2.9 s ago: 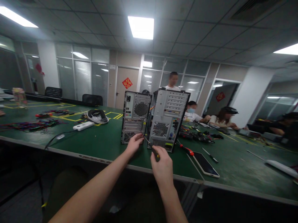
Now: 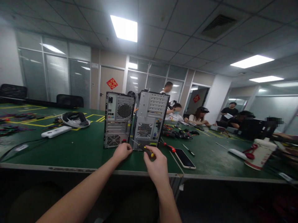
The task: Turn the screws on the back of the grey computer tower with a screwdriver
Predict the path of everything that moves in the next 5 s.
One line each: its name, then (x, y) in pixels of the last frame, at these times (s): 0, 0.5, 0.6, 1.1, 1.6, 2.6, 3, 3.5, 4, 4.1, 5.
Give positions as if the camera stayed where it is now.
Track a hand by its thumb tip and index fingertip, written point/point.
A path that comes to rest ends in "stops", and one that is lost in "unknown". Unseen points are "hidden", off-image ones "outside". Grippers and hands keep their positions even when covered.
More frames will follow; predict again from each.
black and yellow screwdriver: (146, 151) (148, 149) (146, 151) (141, 151) (140, 151) (137, 151) (136, 152) (136, 152) (136, 151) (136, 150) (133, 150)
left hand: (132, 151)/(132, 153) (128, 145)/(129, 146) (129, 145)/(129, 145) (127, 144)/(129, 140) (126, 144)/(129, 140) (128, 143)/(129, 138) (128, 142)/(128, 138) (128, 142)/(128, 137) stops
right hand: (147, 153)/(144, 147) (150, 153)/(147, 147) (148, 154)/(145, 148) (143, 154)/(140, 149) (141, 153)/(140, 148) (137, 153)/(137, 148) (136, 154)/(135, 149) (136, 154)/(134, 148) (136, 153)/(134, 148) stops

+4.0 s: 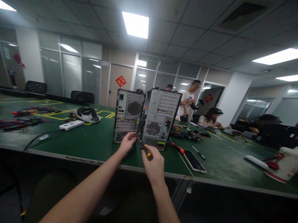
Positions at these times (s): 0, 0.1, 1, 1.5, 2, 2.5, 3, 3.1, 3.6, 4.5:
black and yellow screwdriver: (145, 149) (145, 148) (142, 148) (142, 148) (141, 148) (139, 147) (141, 147) (141, 147) (140, 147) (138, 147)
right hand: (145, 151)/(143, 145) (145, 150)/(143, 145) (143, 150)/(142, 145) (142, 150)/(141, 145) (140, 151)/(140, 145) (139, 151)/(138, 144) (139, 150)/(140, 144) (139, 150)/(141, 144) (139, 151)/(140, 144) (137, 153)/(137, 146)

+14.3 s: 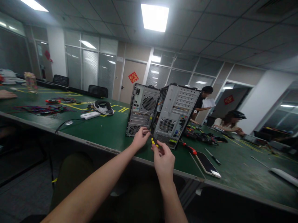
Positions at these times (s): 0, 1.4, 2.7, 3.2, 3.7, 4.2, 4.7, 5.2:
left hand: (149, 133)/(148, 130) (149, 133)/(148, 130) (143, 129)/(142, 127) (131, 129)/(126, 119) (131, 132)/(127, 123) stops

